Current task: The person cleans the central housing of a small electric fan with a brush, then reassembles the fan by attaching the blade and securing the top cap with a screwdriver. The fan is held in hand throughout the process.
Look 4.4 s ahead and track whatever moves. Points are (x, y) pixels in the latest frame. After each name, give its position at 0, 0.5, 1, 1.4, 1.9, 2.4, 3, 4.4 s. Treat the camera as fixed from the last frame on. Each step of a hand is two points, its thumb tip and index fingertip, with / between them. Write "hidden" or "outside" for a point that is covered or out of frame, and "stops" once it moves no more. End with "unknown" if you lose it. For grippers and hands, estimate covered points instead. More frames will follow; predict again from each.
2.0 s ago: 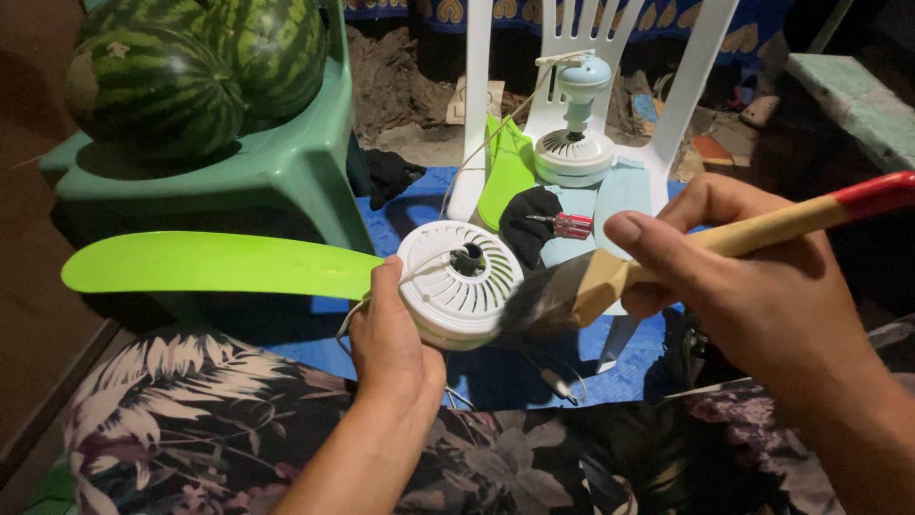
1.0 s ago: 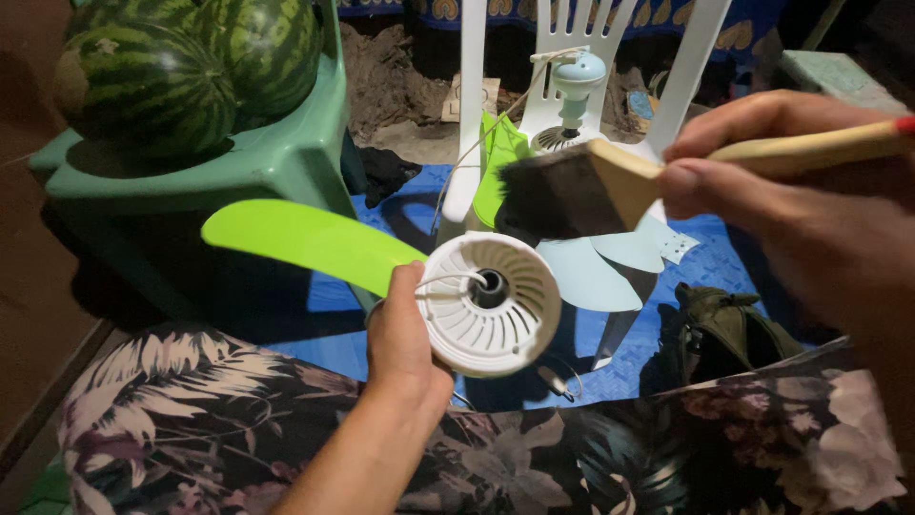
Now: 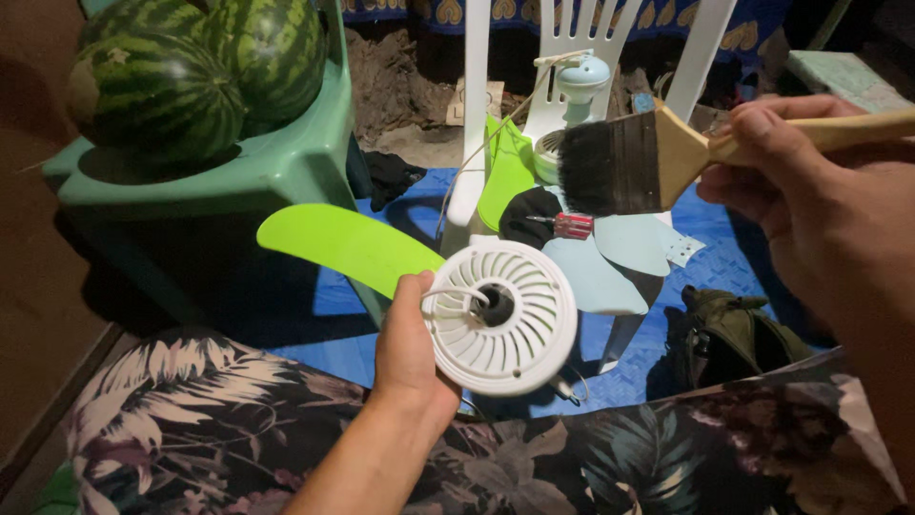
white fan housing with green blade: (497, 316) (517, 332) (513, 317) (506, 310) (507, 309) (506, 306) (514, 308) (541, 309)
wooden paintbrush with red tip: (722, 150) (696, 110) (625, 152) (609, 199) (602, 218) (602, 231) (599, 202) (599, 202)
left hand: (424, 275)/(464, 267) (444, 275)/(476, 274) (442, 272)/(484, 269) (436, 268)/(480, 259) (437, 266)/(477, 259) (436, 267)/(476, 260) (442, 260)/(485, 255) (370, 401)/(361, 381)
right hand: (754, 117)/(747, 110) (681, 98)/(673, 97) (615, 181)/(611, 161) (613, 228)/(607, 203) (614, 268)/(593, 220) (620, 239)/(594, 216) (554, 287)/(529, 261) (574, 267)/(546, 247)

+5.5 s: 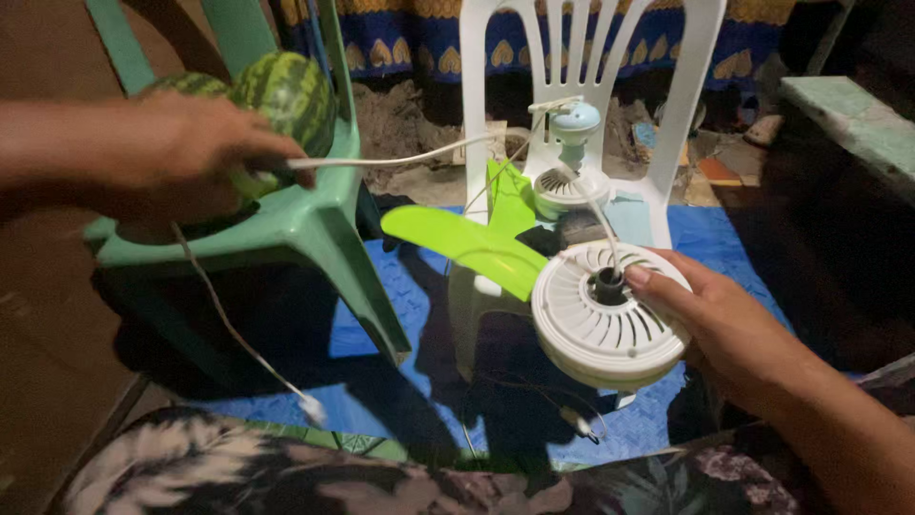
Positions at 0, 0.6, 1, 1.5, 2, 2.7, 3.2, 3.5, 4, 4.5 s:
white fan housing with green blade: (610, 312) (629, 299) (606, 318) (620, 264) (609, 218) (590, 212) (575, 209) stops
white and green bulb-shaped fan cap with cord: (236, 179) (304, 267) (345, 225) (362, 143) (351, 160) (490, 31) (517, 60) (529, 136) (533, 155) (518, 161)
left hand: (239, 212)/(301, 181) (359, 283)/(380, 232) (399, 207)/(398, 156) (389, 80)/(389, 119) (350, 78)/(413, 99) outside outside (499, 83)/(555, 101) (419, 207)/(494, 257) (367, 116)/(375, 147)
right hand: (637, 268)/(617, 268) (645, 266)/(634, 243) (617, 288)/(603, 249) (632, 221)/(620, 210) (628, 184)/(616, 191) (607, 176)/(599, 187) (656, 117)/(614, 165) (606, 106)/(559, 118) (567, 136)/(566, 140) (537, 132)/(516, 154)

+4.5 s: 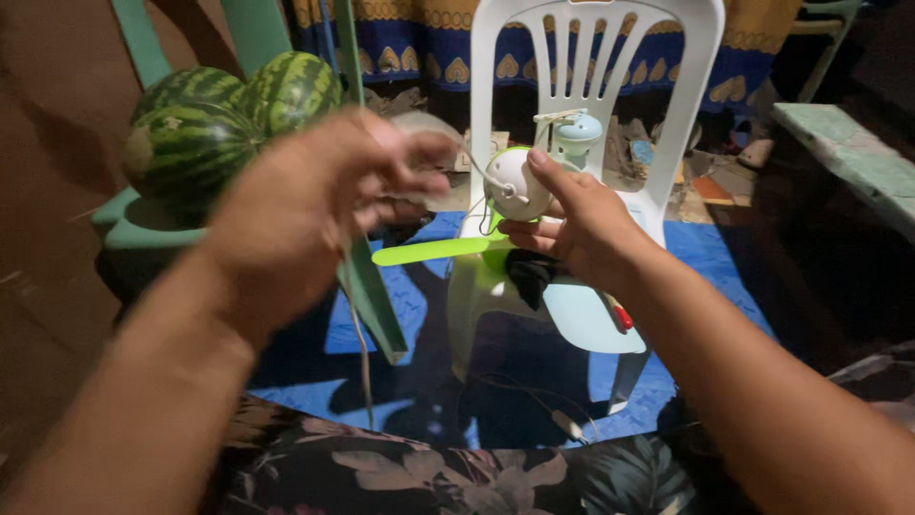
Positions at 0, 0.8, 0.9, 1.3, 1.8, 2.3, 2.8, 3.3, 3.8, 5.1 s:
white and green bulb-shaped fan cap with cord: (520, 182) (530, 157) (518, 191) (518, 200) stops
left hand: (380, 142)/(388, 171) (290, 207)/(296, 220) (307, 209)/(309, 232) (308, 225)/(324, 235) (353, 247)/(368, 260) (376, 240)/(385, 261) (378, 237)/(385, 260) (393, 305)/(393, 322) (453, 306)/(436, 311) (522, 287)/(523, 274)
right hand: (538, 154)/(518, 174) (562, 140)/(555, 160) (559, 153)/(561, 169) (550, 185)/(554, 178) (521, 294)/(536, 274) (523, 277)/(535, 264) (519, 287)/(530, 262) (590, 223)/(600, 209) (589, 192)/(593, 182) (564, 278)/(564, 270)

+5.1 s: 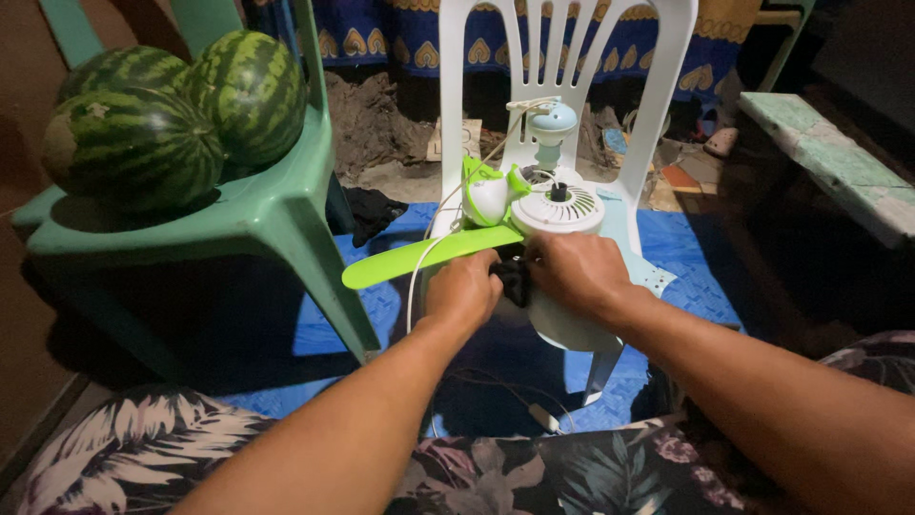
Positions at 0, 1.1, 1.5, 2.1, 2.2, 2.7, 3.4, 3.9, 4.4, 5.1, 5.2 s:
white and green bulb-shaped fan cap with cord: (490, 197) hidden hidden hidden hidden (483, 196) (480, 194) (486, 167) (486, 163) stops
short red-handled screwdriver: hidden (579, 166) (576, 164) (577, 197) (579, 199) (653, 187) (632, 239) (615, 254) (609, 253) (613, 262) (613, 262)
left hand: (494, 278)/(494, 264) (512, 157)/(524, 150) (516, 157)/(528, 149) (531, 151)/(541, 131) (531, 152)/(541, 132) (471, 211)/(448, 195) (487, 214)/(467, 201) (489, 190)/(457, 157) (490, 188)/(458, 152) (488, 183)/(464, 140) (486, 182)/(456, 141)
right hand: (536, 268)/(535, 260) (567, 164)/(557, 159) (568, 165)/(560, 159) (559, 162)/(546, 158) (566, 160)/(549, 161) (630, 175)/(624, 174) (615, 250)/(593, 237) (616, 271)/(590, 255) (618, 253)/(605, 226) (577, 194)/(587, 218) (574, 194)/(581, 216)

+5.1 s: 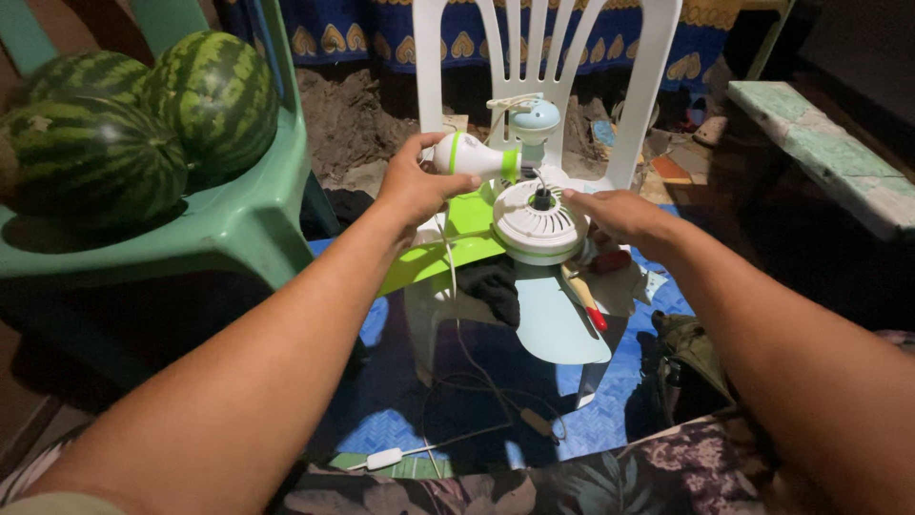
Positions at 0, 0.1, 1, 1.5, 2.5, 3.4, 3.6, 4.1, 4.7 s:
white fan housing with green blade: (540, 222) (540, 222) (536, 218) (573, 173) outside outside outside outside outside
white and green bulb-shaped fan cap with cord: (472, 157) (468, 160) (485, 159) (509, 12) (520, 394) (536, 400) (540, 408) (556, 423) (582, 425)
left hand: (475, 187)/(448, 142) (472, 186)/(440, 143) (486, 165)/(456, 155) outside (513, 377)/(530, 392) (540, 415)/(535, 394) (540, 421)/(546, 402) (555, 442)/(571, 427) (571, 439)/(579, 428)
right hand: (568, 195)/(578, 219) (564, 195)/(572, 216) (535, 204)/(540, 201) (582, 143)/(585, 131) outside (604, 460)/(592, 467) (608, 458)/(600, 471) (595, 446)/(590, 467) (585, 466)/(589, 466)

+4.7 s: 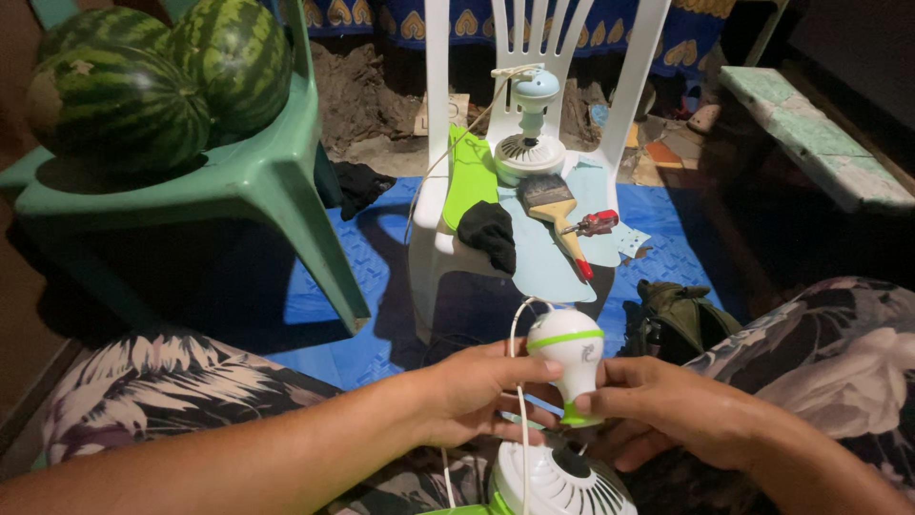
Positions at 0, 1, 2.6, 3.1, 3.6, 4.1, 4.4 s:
white fan housing with green blade: (563, 482) (573, 484) (580, 431) (577, 430) (575, 430) (573, 429) (595, 399)
white and green bulb-shaped fan cap with cord: (568, 359) (590, 347) (595, 265) (602, 301) (593, 350) (597, 286) (605, 250)
left hand: (557, 368)/(565, 365) (579, 457)/(591, 442) (537, 364)/(563, 400) unknown
right hand: (569, 390)/(572, 398) (575, 378)/(577, 397) (587, 298)/(575, 320) (597, 338)/(596, 364) (590, 382)/(598, 405) (588, 325)/(583, 352) (596, 289)/(585, 316)

